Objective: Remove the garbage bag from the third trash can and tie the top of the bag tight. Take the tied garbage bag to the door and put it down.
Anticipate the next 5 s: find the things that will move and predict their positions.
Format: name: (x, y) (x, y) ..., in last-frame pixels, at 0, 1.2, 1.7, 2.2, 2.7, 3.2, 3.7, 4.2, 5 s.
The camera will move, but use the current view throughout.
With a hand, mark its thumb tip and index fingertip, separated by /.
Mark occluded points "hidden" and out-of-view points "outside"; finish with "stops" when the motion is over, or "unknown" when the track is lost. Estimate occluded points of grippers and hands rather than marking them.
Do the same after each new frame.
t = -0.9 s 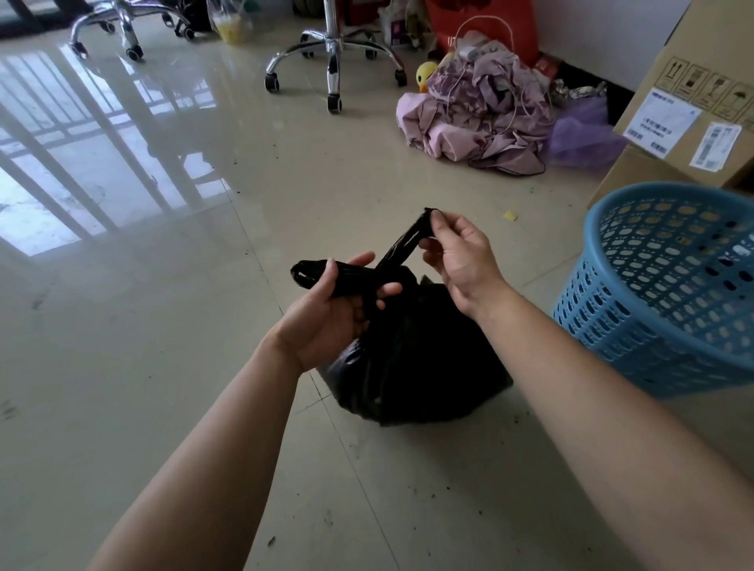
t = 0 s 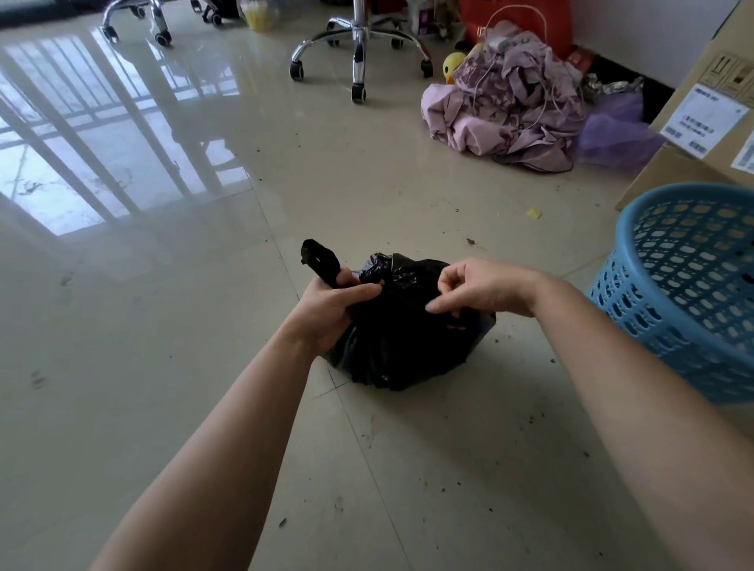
black garbage bag: (403, 323) (405, 361) (385, 366) (391, 353) (381, 319) (382, 316) (385, 323) hidden hidden
left hand: (377, 295)/(343, 286) (363, 286)/(372, 263) (372, 280)/(361, 262) (386, 272)/(372, 263) (346, 264)/(339, 254) (348, 283)/(346, 298) (326, 306)/(332, 327) unknown
right hand: (429, 309)/(449, 300) (400, 312)/(393, 289) (403, 301)/(405, 324) (408, 250)/(407, 263) (438, 276)/(448, 281) (409, 301)/(438, 289) (429, 322)/(447, 295) unknown

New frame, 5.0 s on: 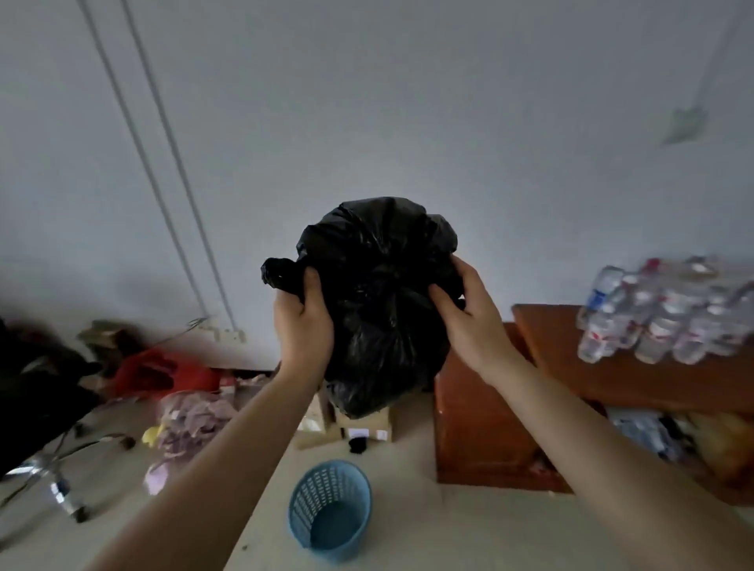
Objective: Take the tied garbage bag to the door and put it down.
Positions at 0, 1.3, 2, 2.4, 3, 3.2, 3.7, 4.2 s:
black garbage bag: (379, 304) outside outside outside outside outside outside outside
left hand: (309, 270)/(320, 279) outside outside outside outside outside outside outside
right hand: (432, 281)/(440, 250) outside outside outside outside outside outside outside

